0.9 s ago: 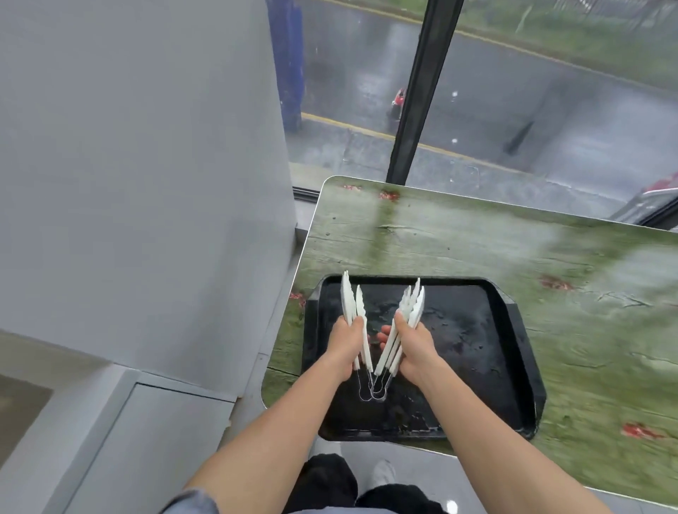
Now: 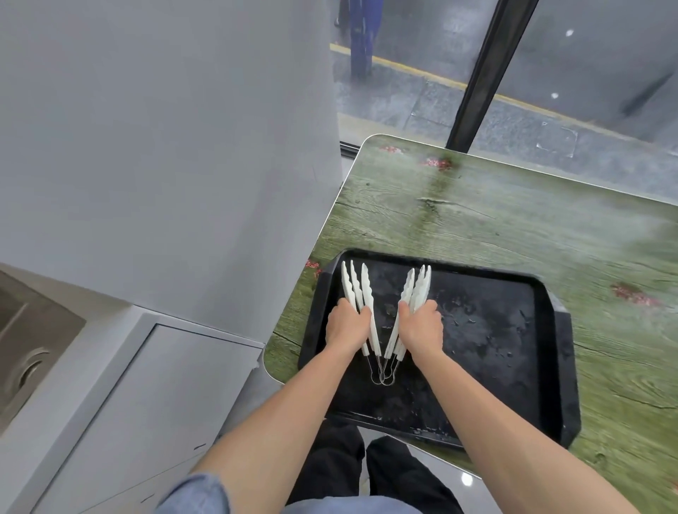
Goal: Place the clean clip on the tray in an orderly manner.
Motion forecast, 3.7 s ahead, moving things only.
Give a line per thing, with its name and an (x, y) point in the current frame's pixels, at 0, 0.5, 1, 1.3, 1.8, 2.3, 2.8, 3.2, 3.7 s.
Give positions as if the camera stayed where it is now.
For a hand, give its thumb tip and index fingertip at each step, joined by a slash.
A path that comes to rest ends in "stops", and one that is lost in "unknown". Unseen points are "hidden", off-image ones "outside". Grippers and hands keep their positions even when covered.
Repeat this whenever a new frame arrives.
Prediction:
white tongs with wire loop: (385, 320) (385, 319) (382, 318) (385, 319) (383, 317) (378, 320) (412, 313) (443, 329) (432, 326)
white tongs with wire loop: (389, 320) (393, 319) (392, 317) (403, 315) (471, 328) (475, 328) (501, 328) (515, 341) (504, 336)
left hand: (365, 306)/(356, 309) (349, 313)/(339, 297) (362, 343)/(337, 313) (373, 345)/(335, 315) (407, 336)/(353, 299) (390, 334)/(347, 304) (425, 326)/(388, 293) (456, 342)/(420, 310) (448, 340)/(409, 313)
right hand: (404, 301)/(423, 309) (395, 307)/(433, 301) (371, 328)/(430, 306) (386, 323)/(429, 314) (452, 348)/(502, 327) (457, 344)/(503, 323) (481, 343)/(529, 329) (494, 352)/(545, 347) (483, 348)/(537, 340)

